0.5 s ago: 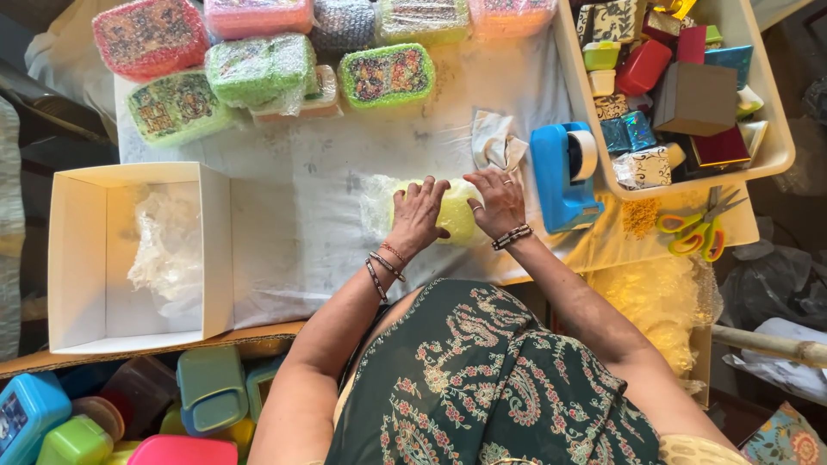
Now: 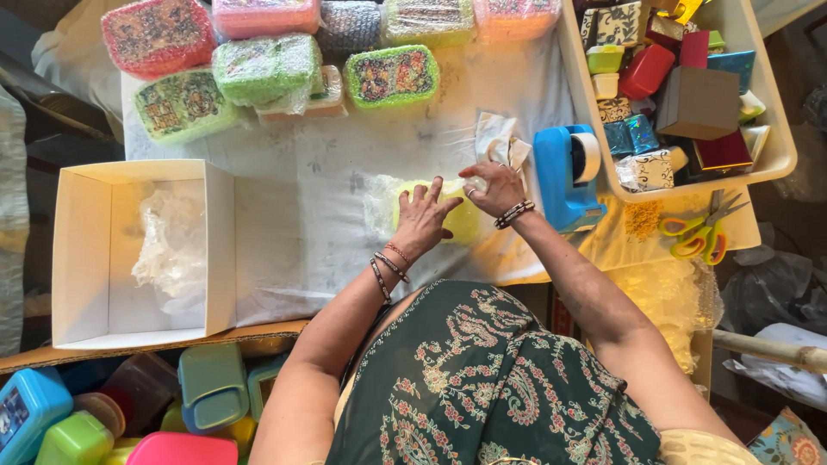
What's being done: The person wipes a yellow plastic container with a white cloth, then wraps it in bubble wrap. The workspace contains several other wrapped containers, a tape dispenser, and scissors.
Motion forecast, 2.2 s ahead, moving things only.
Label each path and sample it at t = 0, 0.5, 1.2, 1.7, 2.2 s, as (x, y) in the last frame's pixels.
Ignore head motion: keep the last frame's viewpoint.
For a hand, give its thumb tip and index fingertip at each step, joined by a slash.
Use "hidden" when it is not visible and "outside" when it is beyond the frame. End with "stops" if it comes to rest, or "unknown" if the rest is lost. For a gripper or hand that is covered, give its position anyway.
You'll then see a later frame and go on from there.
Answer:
yellow container in bubble wrap: (437, 212) (433, 214) (431, 212) (421, 211) (419, 216)
left hand: (449, 239)/(461, 199) (446, 243)/(458, 193) (445, 238)/(439, 190) (447, 239)/(436, 211) (377, 201)/(374, 173)
right hand: (469, 188)/(462, 175) (462, 180)/(464, 177) (468, 214)/(463, 212) (441, 237)/(444, 198) (442, 244)/(438, 202)

